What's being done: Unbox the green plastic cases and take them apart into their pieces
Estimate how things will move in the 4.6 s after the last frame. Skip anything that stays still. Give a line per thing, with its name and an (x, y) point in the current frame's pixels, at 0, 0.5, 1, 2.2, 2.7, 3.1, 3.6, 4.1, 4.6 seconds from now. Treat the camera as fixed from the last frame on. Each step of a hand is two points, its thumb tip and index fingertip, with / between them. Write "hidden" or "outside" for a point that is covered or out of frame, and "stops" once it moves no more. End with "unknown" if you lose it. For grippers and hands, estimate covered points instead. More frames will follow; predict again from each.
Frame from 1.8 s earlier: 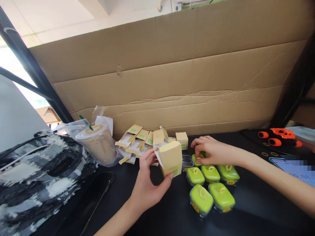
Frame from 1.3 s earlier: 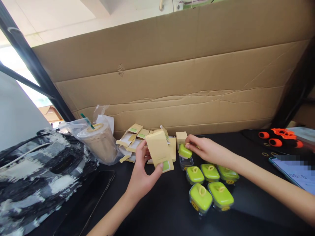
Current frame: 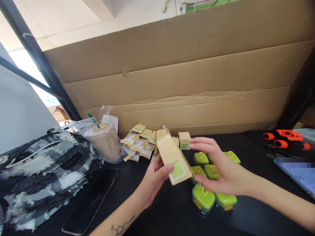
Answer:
small kraft box with green label: (174, 161) (169, 161) (165, 157) (150, 136) stops
small kraft box with green label: (185, 140) (185, 140) (185, 140) hidden (185, 141) (182, 157) (177, 170) (183, 177) (181, 176)
left hand: (174, 164)/(173, 153) (172, 161)/(176, 160) (163, 152)/(170, 152) (163, 161)/(165, 164) (168, 164)/(170, 169) (178, 175)/(168, 153) (177, 182)/(175, 155) (181, 186)/(180, 184) (176, 182)/(173, 179)
right hand: (195, 175)/(188, 152) (196, 182)/(180, 178) (191, 198)/(182, 192) (162, 138)/(158, 132) (183, 139)/(180, 134) (188, 163)/(177, 144) (191, 185)/(184, 171) (191, 182)/(189, 178) (186, 167)/(185, 168)

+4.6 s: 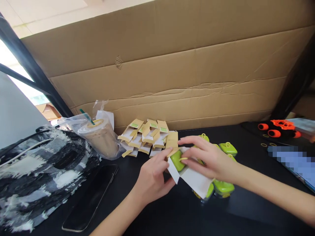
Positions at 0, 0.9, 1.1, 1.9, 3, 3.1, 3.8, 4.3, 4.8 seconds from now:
small kraft box with green label: (180, 169) (167, 150) (166, 151) (165, 153) (147, 125) (147, 127) stops
green case top with yellow loop: (207, 191) (207, 191) (207, 191) (207, 191) (207, 191) (207, 191) (201, 191) (176, 171) (199, 189)
green case top with yellow loop: (178, 161) (188, 154) stops
clear plastic case base: (200, 198) (200, 198) (200, 198) (200, 198) (200, 198) (200, 198) (202, 203) (174, 178) (167, 160)
left hand: (175, 175)/(173, 172) (167, 151)/(165, 143) (163, 148)/(169, 145) (161, 147)/(168, 149) (172, 159)/(172, 164) (173, 159)/(172, 165) (206, 215)/(197, 181) (181, 185)/(176, 169) (168, 168)/(168, 152)
right hand: (186, 160)/(184, 161) (187, 149)/(187, 152) (188, 153)/(182, 147) (186, 185)/(186, 176) (148, 114)/(149, 112) (151, 113)/(152, 111) (201, 191)/(194, 183) (181, 165)/(181, 170) (202, 180)/(204, 187)

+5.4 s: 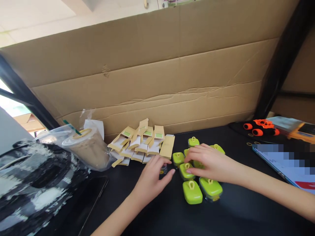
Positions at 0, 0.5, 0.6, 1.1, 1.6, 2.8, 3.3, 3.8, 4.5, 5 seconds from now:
green case top with yellow loop: (187, 170) (172, 169) (172, 169) (224, 168) (226, 183) (236, 197) stops
green case top with yellow loop: (189, 156) (189, 156) (189, 156) (189, 156) (189, 156) hidden hidden (191, 146) (176, 166) (184, 159)
green case top with yellow loop: (178, 158) (178, 158) (178, 158) (178, 158) (178, 158) (177, 158) (178, 159) (189, 160) stops
clear plastic case base: (163, 169) (162, 165) (162, 164) (160, 161) stops
clear plastic case base: (187, 178) (170, 176) (171, 180) (161, 179) (161, 173) stops
clear plastic case base: (177, 165) (177, 165) (177, 165) (177, 165) (177, 165) (163, 189) (164, 190) (163, 191) stops
clear plastic case base: (189, 162) (189, 162) (189, 162) (189, 162) (189, 162) hidden hidden (191, 154) hidden hidden
left hand: (171, 171)/(172, 167) (175, 182)/(170, 160) (173, 186)/(169, 163) (160, 189)/(162, 173) (162, 180)/(163, 165) (161, 204)/(165, 182) (161, 202)/(169, 184) (166, 201)/(167, 173) outside/(166, 232) unknown
right hand: (189, 168)/(189, 167) (173, 162)/(175, 165) (174, 160)/(175, 163) (226, 161)/(228, 164) (220, 173)/(223, 175) (177, 150)/(179, 153) (179, 151)/(179, 154) (191, 140)/(191, 142) (178, 156)/(179, 157) (189, 149)/(190, 149)

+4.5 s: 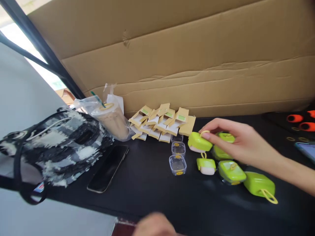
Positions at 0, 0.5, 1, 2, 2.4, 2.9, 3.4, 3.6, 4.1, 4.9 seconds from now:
green case top with yellow loop: (199, 142) (211, 135) (203, 127) stops
green case top with yellow loop: (215, 126) (215, 126) (215, 126) (218, 116) (220, 113) (221, 120) (223, 125) (231, 132) (253, 147) (233, 140)
clear plastic case base: hidden hidden hidden (214, 121) (215, 120) (213, 127) (165, 138) (160, 143) (163, 145) (163, 144)
right hand: (202, 134)/(202, 135) (217, 126)/(217, 128) (200, 125)/(198, 121) (215, 113)/(213, 111) (217, 108)/(218, 109) (220, 113)/(218, 115) (219, 118)/(215, 118) (230, 122)/(225, 122) (255, 139)/(247, 136) (228, 129)/(225, 130)

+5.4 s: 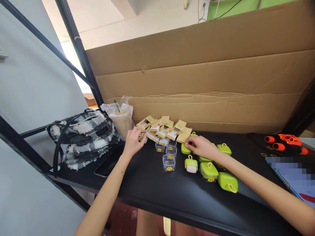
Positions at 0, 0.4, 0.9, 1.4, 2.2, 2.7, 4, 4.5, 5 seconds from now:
green case top with yellow loop: (205, 156) (205, 156) (205, 156) (205, 156) (205, 156) (205, 156) (201, 149) (205, 130) (207, 138)
clear plastic case base: (203, 161) (203, 161) (203, 161) (203, 161) (203, 161) (204, 161) (200, 155) (169, 144) (148, 149)
left hand: (144, 134)/(146, 134) (143, 134)/(145, 134) (144, 134)/(146, 134) (145, 133)/(146, 134) (145, 134)/(146, 135) (145, 134)/(146, 135) (162, 138)/(164, 139) (170, 149)/(172, 135) (150, 153)/(150, 150)
right hand: (184, 146)/(184, 143) (183, 146)/(183, 143) (183, 147)/(183, 144) (186, 142)/(185, 139) (201, 146)/(198, 148) (200, 148)/(198, 150) (202, 143)/(203, 146) (209, 124)/(209, 126) (208, 132)/(209, 134)

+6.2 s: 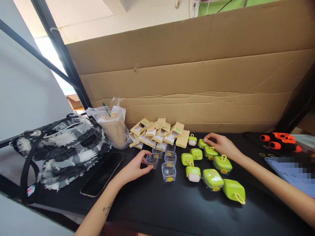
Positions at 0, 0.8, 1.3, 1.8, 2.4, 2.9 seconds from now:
green case top with yellow loop: (213, 178) (213, 178) (210, 172) (207, 165) stops
clear plastic case base: (214, 187) (214, 187) (201, 183) (188, 179) (141, 170) (137, 161)
left hand: (152, 166)/(152, 156) (153, 166)/(150, 153) (202, 184)/(195, 157) (187, 189)/(185, 163) (140, 177)/(138, 165) (138, 167)/(137, 155)

